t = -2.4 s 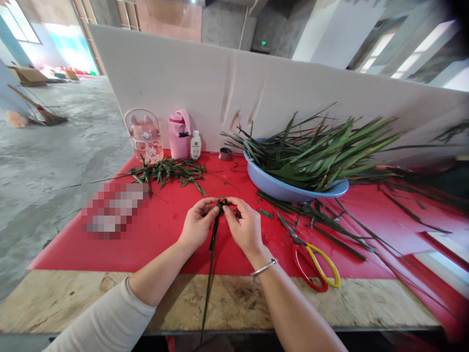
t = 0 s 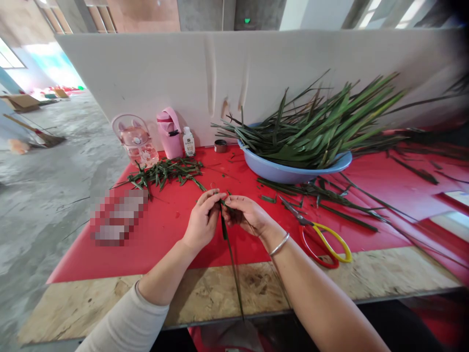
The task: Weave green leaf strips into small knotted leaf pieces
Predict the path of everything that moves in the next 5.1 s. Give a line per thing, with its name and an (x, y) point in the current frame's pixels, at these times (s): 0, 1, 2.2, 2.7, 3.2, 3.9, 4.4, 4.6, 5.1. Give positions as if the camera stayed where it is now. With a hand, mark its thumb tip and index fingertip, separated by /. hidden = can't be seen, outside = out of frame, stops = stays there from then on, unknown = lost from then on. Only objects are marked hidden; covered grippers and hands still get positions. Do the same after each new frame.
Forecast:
knotted green leaf piece with trailing strips: (221, 205) (217, 199) (216, 197) (217, 196) (215, 198) (211, 199) (214, 204) stops
left hand: (219, 206)/(226, 195) (218, 200)/(214, 188) (218, 198)/(216, 197) (220, 197)/(220, 189) (217, 201)/(218, 195) (214, 196)/(214, 192) (218, 200)/(216, 198) (217, 200)/(215, 197) (214, 199)/(217, 195)
right hand: (227, 202)/(225, 209) (219, 203)/(220, 204) (224, 203)/(221, 205) (223, 204)/(220, 205) (222, 203)/(219, 203) (224, 195)/(222, 203) (219, 206)/(213, 207) stops

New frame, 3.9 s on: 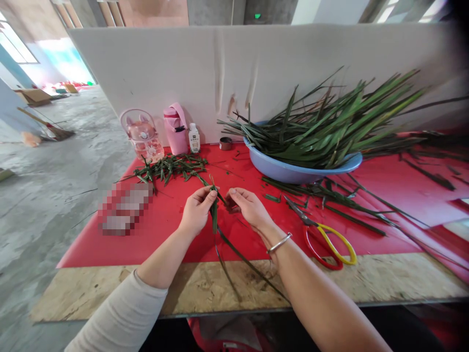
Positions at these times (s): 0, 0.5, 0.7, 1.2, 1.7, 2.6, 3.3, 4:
knotted green leaf piece with trailing strips: (215, 195) (218, 200) (218, 199) (220, 200) (216, 198) (222, 199) (218, 196) (202, 186)
left hand: (218, 192)/(218, 189) (222, 196)/(220, 194) (221, 196)/(219, 193) (219, 195)/(221, 192) (215, 194)/(218, 191) (217, 193)/(215, 186) (222, 194)/(222, 198) (204, 184)/(203, 188)
right hand: (228, 191)/(226, 199) (223, 202)/(217, 203) (222, 202)/(216, 203) (222, 201)/(219, 203) (219, 202)/(215, 204) (226, 197)/(229, 207) (224, 205)/(221, 204) (200, 268)/(192, 249)

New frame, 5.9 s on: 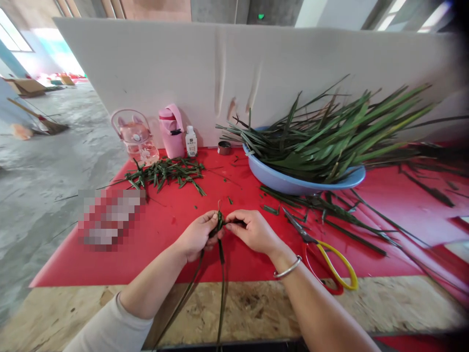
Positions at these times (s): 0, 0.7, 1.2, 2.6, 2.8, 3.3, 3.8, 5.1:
knotted green leaf piece with trailing strips: (219, 223) (218, 214) (217, 215) (223, 215) (216, 213) (216, 214) (215, 212) (226, 219)
left hand: (222, 215)/(221, 223) (218, 209)/(220, 211) (218, 209)/(220, 211) (225, 215)/(226, 215) (219, 209)/(218, 212) (221, 215)/(224, 209) (214, 209)/(215, 208) (232, 223)/(234, 223)
right hand: (226, 226)/(224, 226) (225, 219)/(218, 214) (224, 220)/(218, 218) (225, 216)/(219, 218) (226, 222)/(226, 212) (239, 206)/(236, 215) (246, 227)/(232, 224) (235, 207)/(225, 214)

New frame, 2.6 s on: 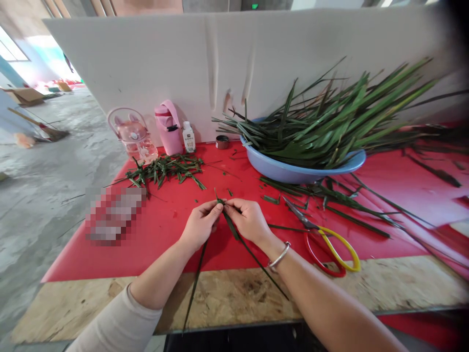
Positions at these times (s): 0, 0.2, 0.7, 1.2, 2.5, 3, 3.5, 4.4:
knotted green leaf piece with trailing strips: (222, 205) (215, 204) (215, 205) (213, 202) (226, 208) (224, 210) (220, 206) (220, 207)
left hand: (223, 205)/(226, 205) (218, 200)/(218, 203) (220, 205)/(223, 199) (213, 199)/(214, 199) (231, 212)/(234, 212) (229, 212)/(232, 212) (223, 207)/(226, 202) (223, 206)/(222, 201)
right hand: (224, 206)/(218, 209) (225, 212)/(225, 203) (238, 196)/(235, 205) (244, 214)/(231, 212) (234, 197)/(224, 205) (230, 205)/(230, 207) (231, 204)/(234, 204) (229, 207)/(229, 202)

